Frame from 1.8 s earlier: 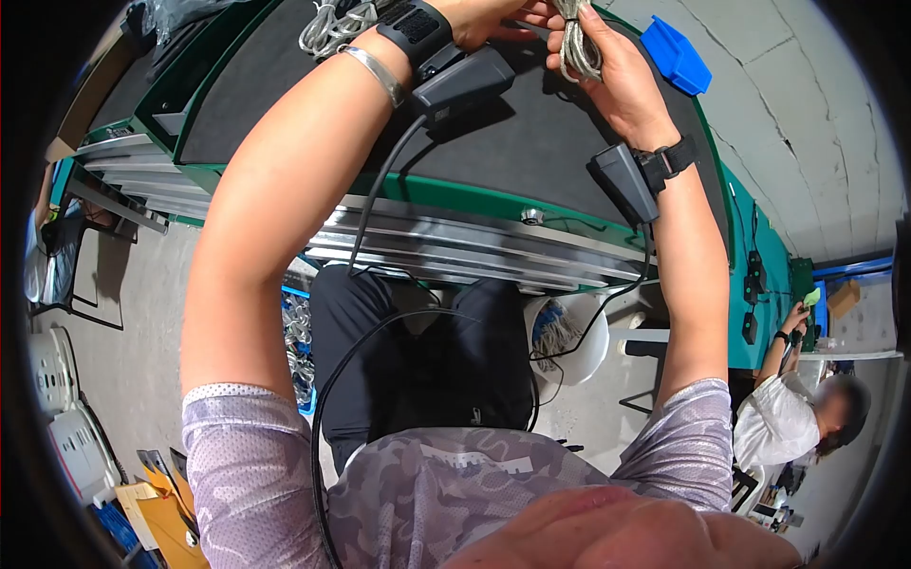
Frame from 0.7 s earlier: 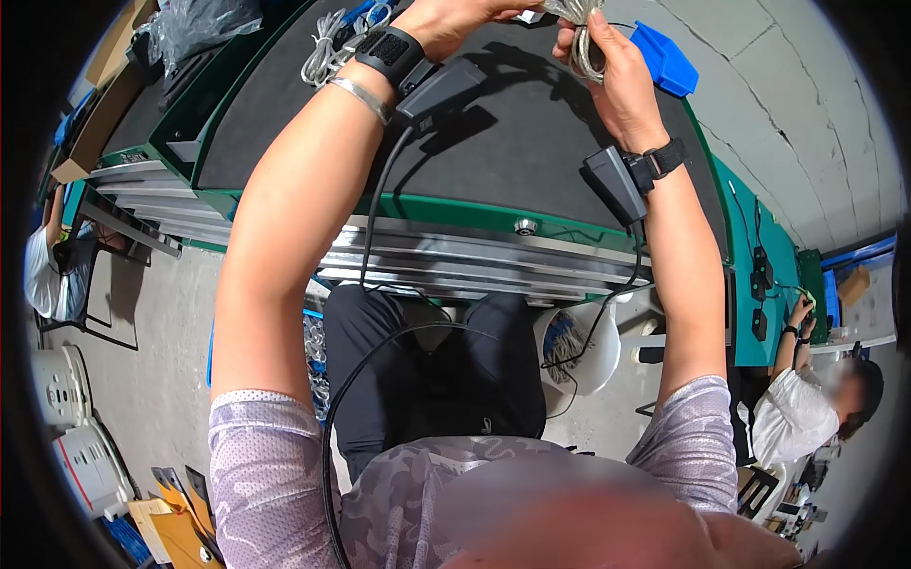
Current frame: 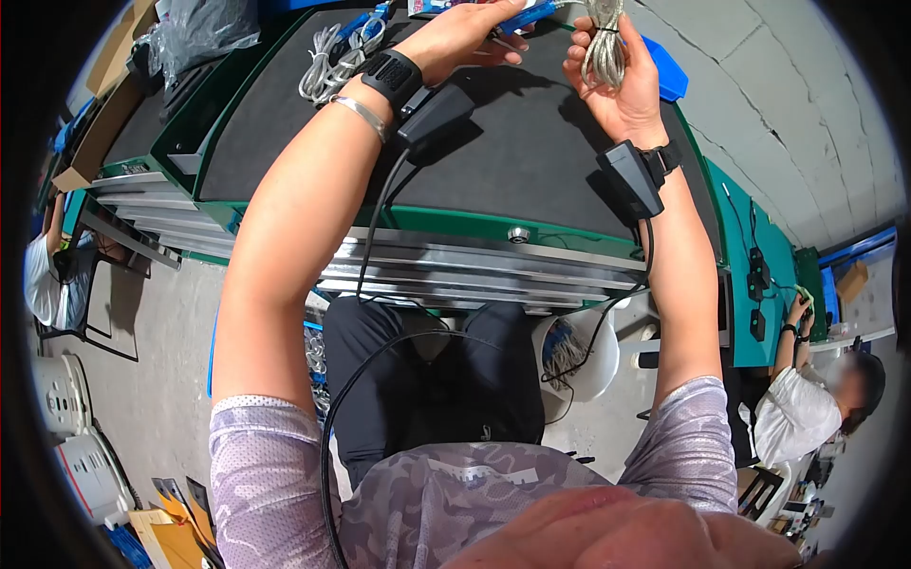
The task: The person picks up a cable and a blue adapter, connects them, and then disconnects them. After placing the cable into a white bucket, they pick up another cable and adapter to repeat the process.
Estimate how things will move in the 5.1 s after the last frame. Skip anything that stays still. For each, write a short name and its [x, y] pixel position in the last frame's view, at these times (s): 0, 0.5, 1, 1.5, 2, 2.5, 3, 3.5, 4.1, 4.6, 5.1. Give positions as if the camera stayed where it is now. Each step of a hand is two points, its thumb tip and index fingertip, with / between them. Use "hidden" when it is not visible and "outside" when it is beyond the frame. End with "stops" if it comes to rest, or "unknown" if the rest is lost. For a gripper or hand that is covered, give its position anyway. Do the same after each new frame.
coiled grey cable with blue adapter: [601, 43] [614, 50] [614, 51] [613, 51] [611, 44] [609, 48] [556, 35] [558, 39] [562, 53] [563, 60] [569, 68]
left hand: outside/[530, 24] [530, 19]/[534, 63] [531, 20]/[532, 65] [533, 18]/[539, 62] [547, 42]/[557, 49] [552, 40]/[566, 56] [539, 21]/[548, 25] [554, 64]/[555, 19] [542, 26]/[558, 54] [561, 34]/[580, 69] [567, 42]/[586, 78]
right hand: [623, 19]/[582, 23] [636, 15]/[597, 27] [636, 15]/[597, 25] [631, 17]/[594, 24] [592, 36]/[603, 25] [598, 37]/[594, 44] [574, 32]/[533, 69] [595, 28]/[576, 28] [601, 32]/[581, 32] [602, 30]/[580, 28] [599, 33]/[574, 32]

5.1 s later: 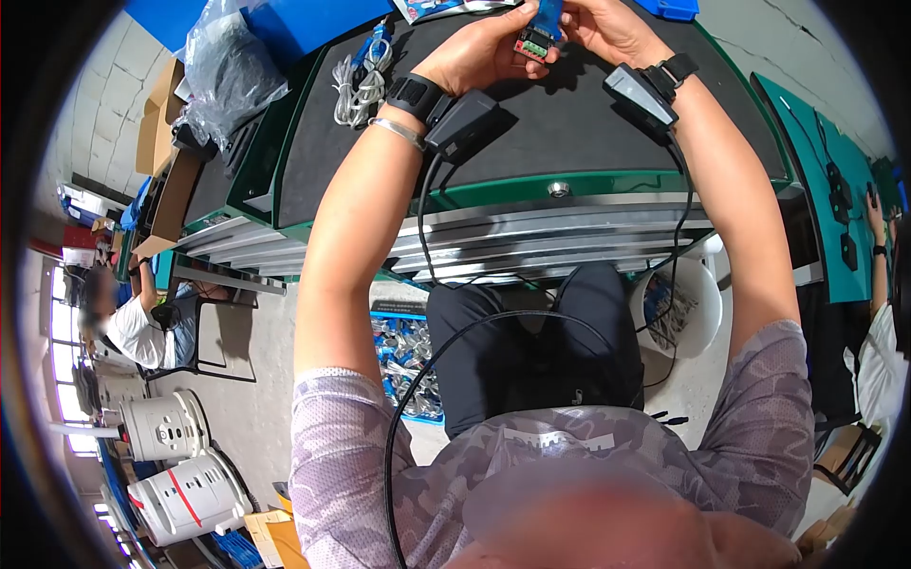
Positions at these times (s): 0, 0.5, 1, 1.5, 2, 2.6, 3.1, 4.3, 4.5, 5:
coiled grey cable with blue adapter: [544, 23] [546, 30] outside outside outside [540, 7] [547, 23] [554, 3] [552, 5] [542, 6]
left hand: [526, 0]/[562, 25] [543, 15]/[561, 41] outside outside outside outside outside outside/[510, 1] outside outside
right hand: outside outside outside/[512, 2] outside outside [528, 5]/outside [531, 12]/outside outside outside outside

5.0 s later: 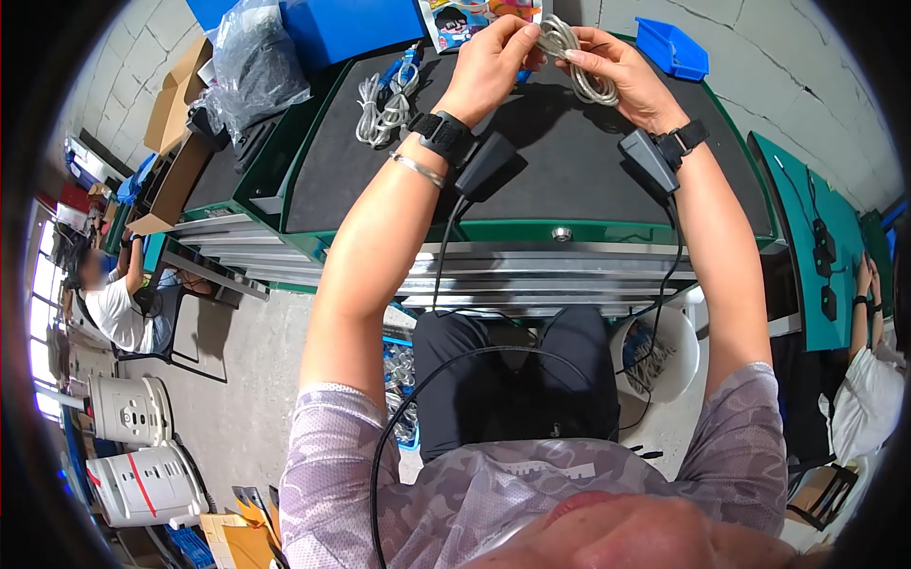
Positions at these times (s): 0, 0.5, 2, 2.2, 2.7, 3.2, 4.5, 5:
coiled grey cable with blue adapter: [572, 60] [573, 62] [572, 37] [558, 28] [586, 32] [583, 49] [563, 50] [588, 90]
left hand: [538, 32]/[542, 39] [546, 43]/[534, 30] [529, 47]/[505, 28] [524, 41]/[509, 16] [544, 83]/[539, 51] [578, 93]/[562, 90] [577, 64]/[552, 42] [553, 68]/[542, 72]
right hand: [575, 53]/[559, 36] [564, 65]/[557, 37] [597, 30]/[588, 26] [606, 24]/[580, 39] [605, 30]/[586, 17] [600, 31]/[582, 17] [583, 26]/[562, 24] [607, 15]/[586, 21]

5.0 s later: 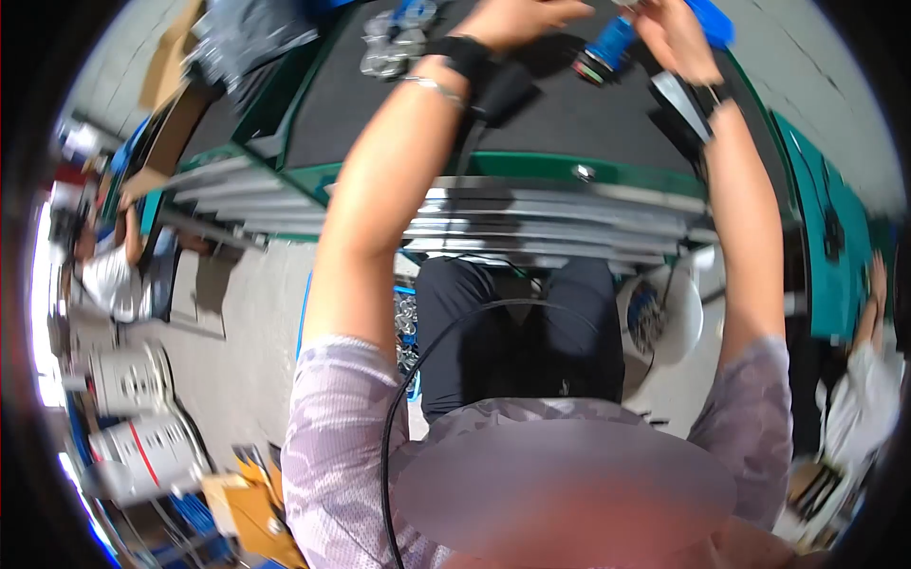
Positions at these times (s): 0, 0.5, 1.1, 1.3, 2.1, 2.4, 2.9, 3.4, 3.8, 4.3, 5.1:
coiled grey cable with blue adapter: [616, 34] [706, 211] [727, 324] [698, 325] [650, 327] [647, 328] [652, 323] [631, 325] [633, 321] hidden hidden
coiled grey cable with blue adapter: [403, 43] [403, 43] [403, 43] [403, 43] [403, 43] [403, 43] [403, 43] [403, 43] [403, 43] [403, 43] [437, 24]
left hand: [583, 7]/[570, 11] outside/[551, 2] [544, 3]/outside [538, 3]/outside [474, 1]/outside outside outside [458, 3]/outside [473, 4]/outside [566, 26]/[560, 27] [427, 22]/outside
right hand: outside [818, 190]/[806, 170] [722, 320]/[718, 328] [693, 323]/[692, 325] [652, 330]/[656, 328] [649, 336]/[654, 333] [667, 326]/[661, 325] [633, 346]/[628, 338] [636, 332]/[632, 328] [706, 304]/[703, 298] outside

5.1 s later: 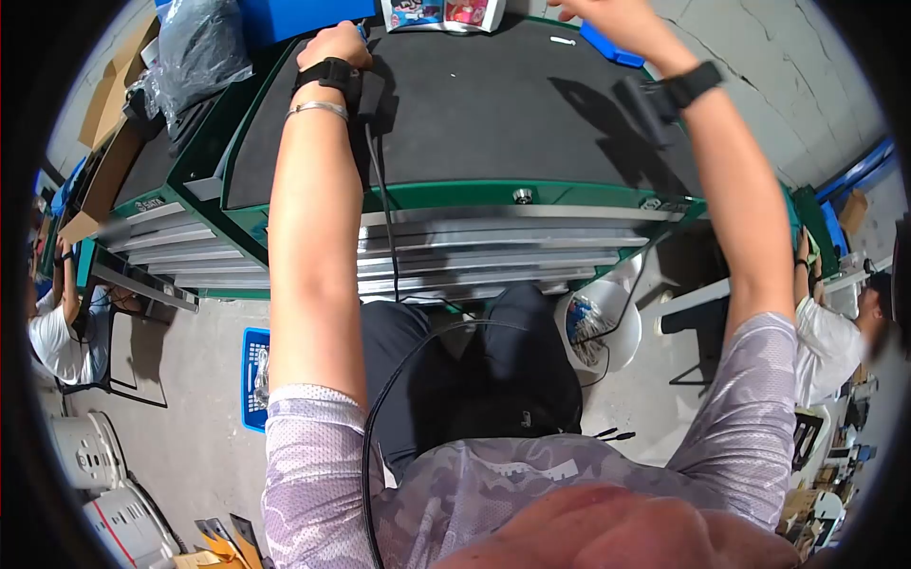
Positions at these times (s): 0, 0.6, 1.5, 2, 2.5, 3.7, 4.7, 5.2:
coiled grey cable with blue adapter: [392, 56] [413, 44] [518, 42] [505, 45] [516, 35] [524, 6] [554, 12] [553, 10]
left hand: [365, 59]/[347, 35] [419, 13]/[408, 3] outside outside outside [477, 6]/[474, 1] [477, 4]/[489, 36] [477, 6]/[480, 15]
right hand: outside [500, 18]/[473, 33] [517, 9]/[487, 19] [491, 24]/[476, 19] [508, 12]/[493, 12] outside/[526, 6] outside/[538, 1] outside

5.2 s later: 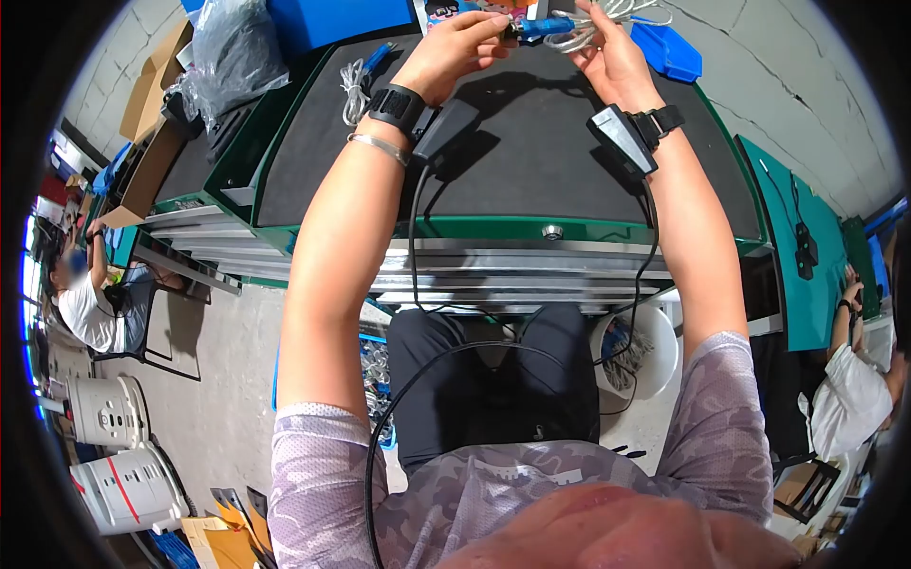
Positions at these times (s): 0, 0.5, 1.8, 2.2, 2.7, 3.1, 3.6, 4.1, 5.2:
coiled grey cable with blue adapter: [584, 24] [596, 25] [570, 23] [567, 27] [576, 25] [575, 21] [555, 24] [550, 37] [516, 30]
left hand: [503, 20]/[510, 29] [519, 47]/[514, 15] [508, 23]/[525, 54] [507, 25]/[521, 55] [521, 32]/[524, 52] [541, 48]/[531, 54] [520, 25]/[529, 41] [498, 6]/[513, 20] [482, 16]/[491, 23]
right hand: [599, 4]/[576, 4] [591, 8]/[577, 22] [592, 6]/[581, 17] [590, 8]/[578, 18] [593, 6]/[579, 9] [595, 6]/[581, 7] [574, 11]/[544, 3] [555, 16]/[535, 8] [548, 18]/[549, 26]

